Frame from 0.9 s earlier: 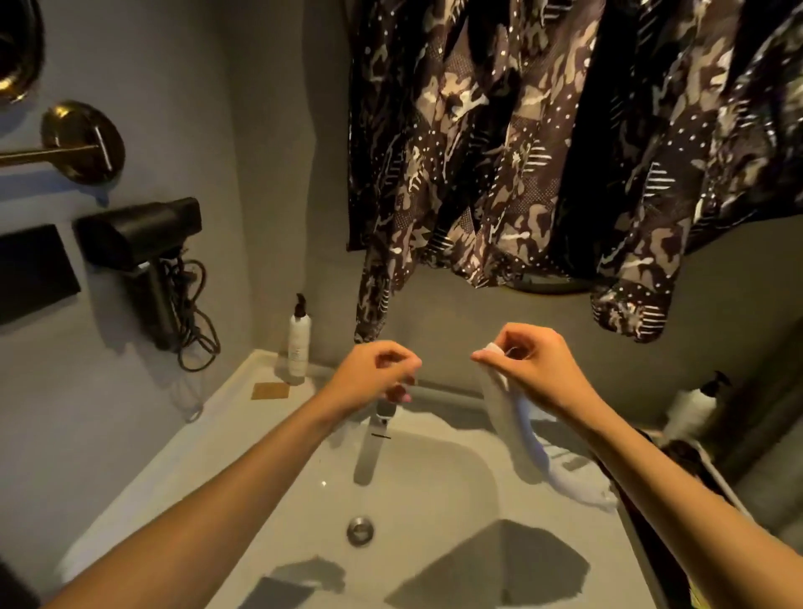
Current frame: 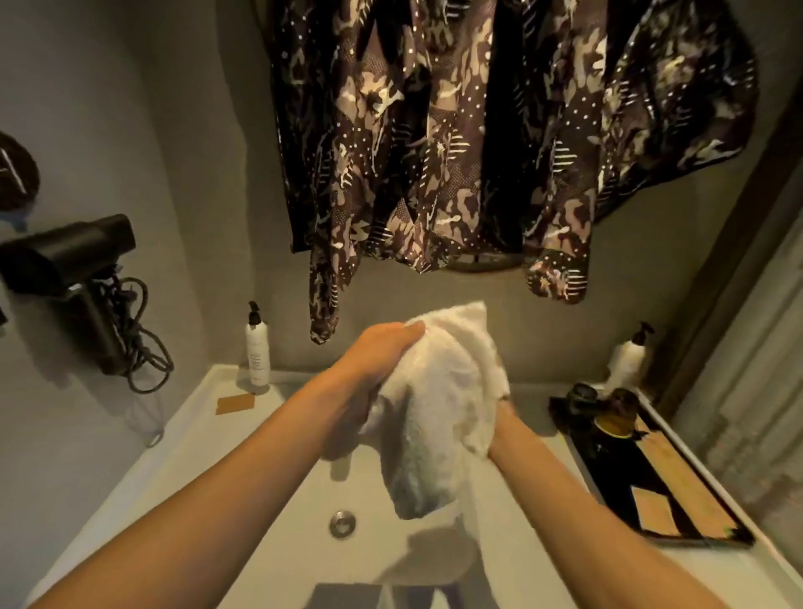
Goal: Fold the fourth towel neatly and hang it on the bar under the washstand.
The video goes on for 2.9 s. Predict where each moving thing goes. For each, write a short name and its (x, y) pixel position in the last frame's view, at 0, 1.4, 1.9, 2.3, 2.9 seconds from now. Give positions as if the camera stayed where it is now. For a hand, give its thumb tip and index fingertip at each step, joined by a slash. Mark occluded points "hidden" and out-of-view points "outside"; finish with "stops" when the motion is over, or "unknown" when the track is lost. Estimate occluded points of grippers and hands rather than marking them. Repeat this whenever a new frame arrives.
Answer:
white hand towel: (437, 404) outside outside outside outside
left hand: (423, 328)/(433, 347) outside outside outside outside
right hand: (516, 356)/(490, 367) outside outside outside outside

